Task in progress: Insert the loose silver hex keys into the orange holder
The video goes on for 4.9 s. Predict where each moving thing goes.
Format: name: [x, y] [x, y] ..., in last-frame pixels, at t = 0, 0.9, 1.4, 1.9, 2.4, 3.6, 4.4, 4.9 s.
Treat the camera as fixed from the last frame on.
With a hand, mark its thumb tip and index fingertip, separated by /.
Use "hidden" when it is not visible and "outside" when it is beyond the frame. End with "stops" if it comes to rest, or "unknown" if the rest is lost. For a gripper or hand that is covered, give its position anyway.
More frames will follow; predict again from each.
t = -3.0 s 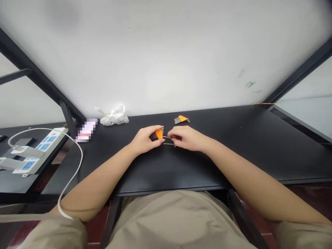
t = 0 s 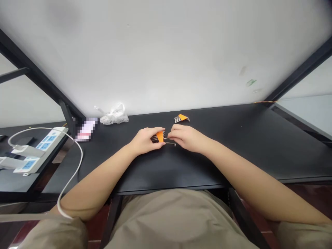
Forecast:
orange hex key holder: [160, 137] [158, 132] [157, 131] [157, 131] [158, 131] [160, 133] [160, 134] [162, 136]
silver hex key: [170, 142] [170, 142] [170, 142] [170, 142] [169, 143] [168, 136] [167, 137] [166, 137]
left hand: [164, 144]/[165, 130] [162, 138]/[161, 125] [162, 138]/[161, 125] [162, 138]/[161, 126] [162, 138]/[161, 125] [164, 141]/[163, 127] [164, 142]/[164, 127] [165, 143]/[165, 127]
right hand: [174, 138]/[170, 141] [169, 140]/[161, 137] [177, 142]/[174, 143] [178, 140]/[173, 141] [174, 143]/[172, 144] [175, 138]/[170, 140] [175, 140]/[168, 141] [172, 141]/[168, 143]

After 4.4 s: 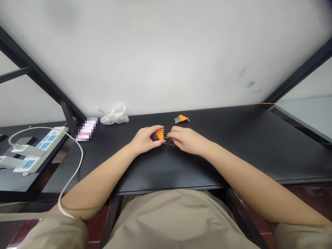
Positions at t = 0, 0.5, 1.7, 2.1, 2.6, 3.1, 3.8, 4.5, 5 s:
silver hex key: [169, 145] [169, 145] [167, 144] [170, 141] [168, 140] stops
right hand: [175, 140]/[169, 141] [172, 141]/[168, 143] [171, 145]/[170, 145] [177, 145]/[177, 145] [174, 142]/[172, 143] [174, 140]/[172, 143] [174, 140]/[172, 142] [174, 138]/[172, 141] [172, 139]/[169, 141]

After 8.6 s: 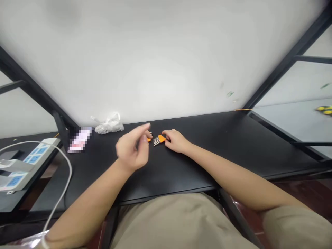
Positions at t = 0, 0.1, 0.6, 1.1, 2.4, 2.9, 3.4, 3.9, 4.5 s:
orange hex key holder: [162, 138] [161, 140] [159, 144] [158, 144] [152, 144] stops
bunch of silver hex keys: [157, 141] [156, 142] [154, 144] [153, 145] [169, 139] [165, 138] [163, 139] [164, 139] [165, 141]
right hand: [166, 141]/[160, 136] [165, 142]/[160, 138] [163, 146]/[159, 143] [162, 146]/[159, 144] [174, 136]/[167, 133] [173, 138]/[168, 132] [170, 140]/[166, 136] [170, 142]/[170, 141] [171, 145]/[168, 140]

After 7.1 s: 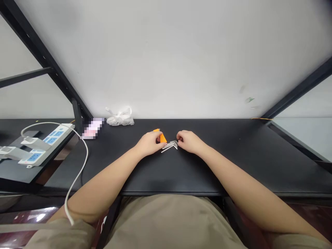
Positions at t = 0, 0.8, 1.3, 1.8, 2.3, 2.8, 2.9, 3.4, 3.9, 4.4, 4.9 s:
bunch of silver hex keys: [170, 146] [171, 145] [173, 140] [172, 139] stops
large silver hex key: hidden hidden hidden hidden hidden [170, 139] [169, 141] [170, 139] [168, 145] stops
right hand: [181, 141]/[179, 142] [179, 140]/[178, 139] [177, 143]/[176, 140] [178, 141]/[177, 140] [179, 140]/[179, 142] [179, 141]/[176, 143] [178, 142]/[175, 143] [179, 142]/[175, 143] [174, 145]/[169, 143] [181, 141]/[180, 142] [180, 144]/[177, 145]

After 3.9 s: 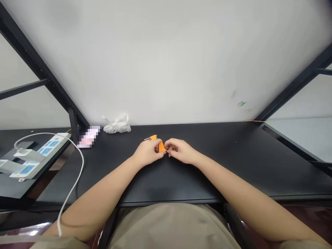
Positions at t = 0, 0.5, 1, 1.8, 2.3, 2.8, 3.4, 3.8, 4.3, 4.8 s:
silver hex key: hidden hidden hidden hidden hidden hidden [173, 147] [168, 149] [165, 150] [166, 147]
right hand: [170, 151]/[166, 150] [178, 147]/[177, 148] [177, 150]/[174, 152] [171, 152]/[166, 151] [171, 148]/[168, 150] [178, 143]/[176, 142] [180, 148]/[180, 150] [175, 150]/[173, 152] [170, 151]/[165, 152] [169, 146]/[169, 151]

